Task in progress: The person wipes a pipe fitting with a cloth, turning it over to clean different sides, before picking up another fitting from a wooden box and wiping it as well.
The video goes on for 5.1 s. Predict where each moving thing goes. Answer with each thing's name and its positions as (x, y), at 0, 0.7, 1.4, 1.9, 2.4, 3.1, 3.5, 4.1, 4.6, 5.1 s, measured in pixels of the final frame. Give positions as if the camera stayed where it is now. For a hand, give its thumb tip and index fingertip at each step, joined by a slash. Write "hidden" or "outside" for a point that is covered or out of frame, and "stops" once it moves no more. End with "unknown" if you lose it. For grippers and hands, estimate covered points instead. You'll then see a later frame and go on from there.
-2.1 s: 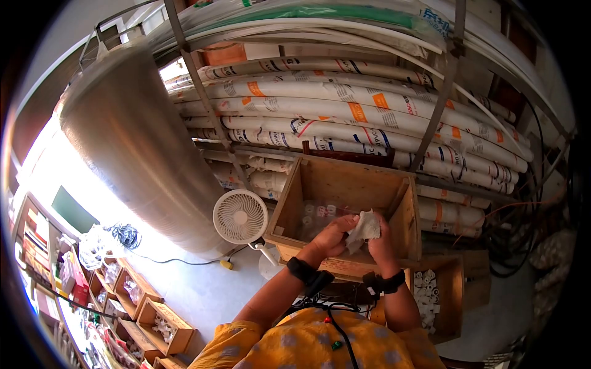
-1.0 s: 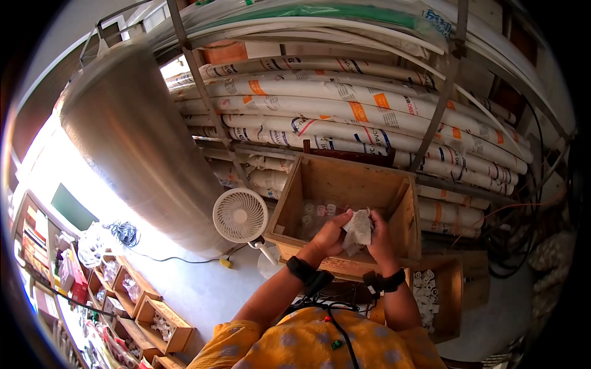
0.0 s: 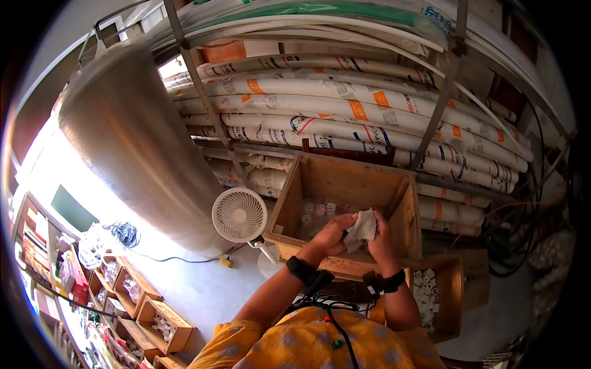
white wiping cloth: (362, 229) (361, 229) (361, 229) (359, 228) (365, 226) (364, 226) (358, 227) (366, 223) (374, 217) (365, 210)
left hand: (353, 214)/(364, 219) (354, 216)/(364, 218) (353, 214)/(363, 218) (350, 210)/(362, 215) (357, 216)/(366, 221) (354, 212)/(365, 218) (351, 210)/(363, 216) (351, 213)/(361, 216) (348, 209)/(360, 214) (347, 206)/(356, 210)
right hand: (365, 223)/(365, 215) (363, 225)/(363, 215) (362, 224)/(364, 216) (363, 222)/(364, 214) (368, 222)/(368, 213) (366, 222)/(366, 213) (363, 222)/(364, 213) (370, 218)/(369, 210) (377, 216)/(373, 207) (367, 212)/(367, 203)

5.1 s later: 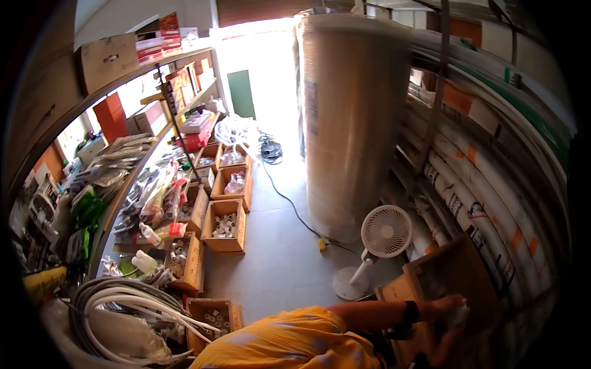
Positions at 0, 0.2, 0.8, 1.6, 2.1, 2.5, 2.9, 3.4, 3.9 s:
white wiping cloth: (459, 315) (464, 316) (464, 319) (466, 322) (465, 321) (467, 327) (470, 331) (468, 321) (466, 320)
left hand: (465, 300)/(464, 307) (467, 303)/(464, 312) (466, 306)/(468, 316) (469, 304)/(465, 312) (466, 307)/(463, 311) (466, 313)/(462, 315) stops
right hand: (460, 317)/(464, 312) (465, 312)/(469, 308) (469, 312)/(473, 309) (468, 322)/(471, 320) (467, 329)/(471, 328) (463, 338)/(467, 335) (461, 341)/(466, 338) (463, 328)/(468, 327) (464, 324)/(471, 319)

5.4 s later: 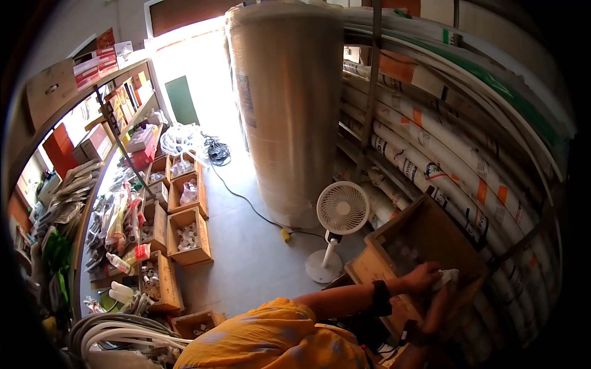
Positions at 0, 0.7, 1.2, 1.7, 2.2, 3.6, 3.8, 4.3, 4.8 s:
left hand: (441, 274)/(440, 275) (443, 272)/(444, 273) (443, 273)/(442, 278) (439, 281)/(445, 275) stops

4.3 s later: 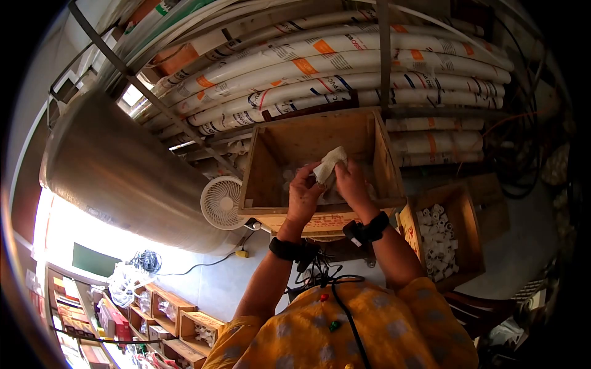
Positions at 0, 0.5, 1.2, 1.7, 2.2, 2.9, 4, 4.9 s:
right hand: (336, 165)/(335, 160) (330, 165)/(331, 161) (327, 166)/(329, 160) (332, 164)/(334, 157) (331, 165)/(333, 157) (331, 165)/(333, 159) (322, 170)/(326, 163) (334, 168)/(335, 157)

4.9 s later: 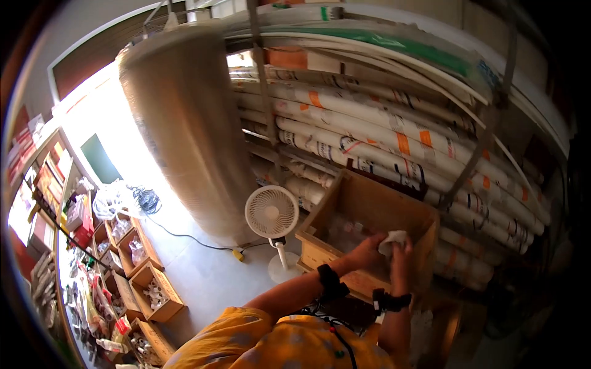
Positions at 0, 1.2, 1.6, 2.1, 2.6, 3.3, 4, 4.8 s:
left hand: (386, 257)/(394, 241) (387, 252)/(392, 235) (389, 255)/(393, 239) (388, 256)/(394, 242) (388, 240)/(391, 238) (390, 236)/(390, 238) stops
right hand: (394, 243)/(398, 235) (402, 236)/(408, 229) (397, 243)/(402, 232) (399, 243)/(402, 235) (392, 246)/(402, 235) (391, 245)/(403, 230) (394, 248)/(409, 234) (399, 244)/(410, 231)

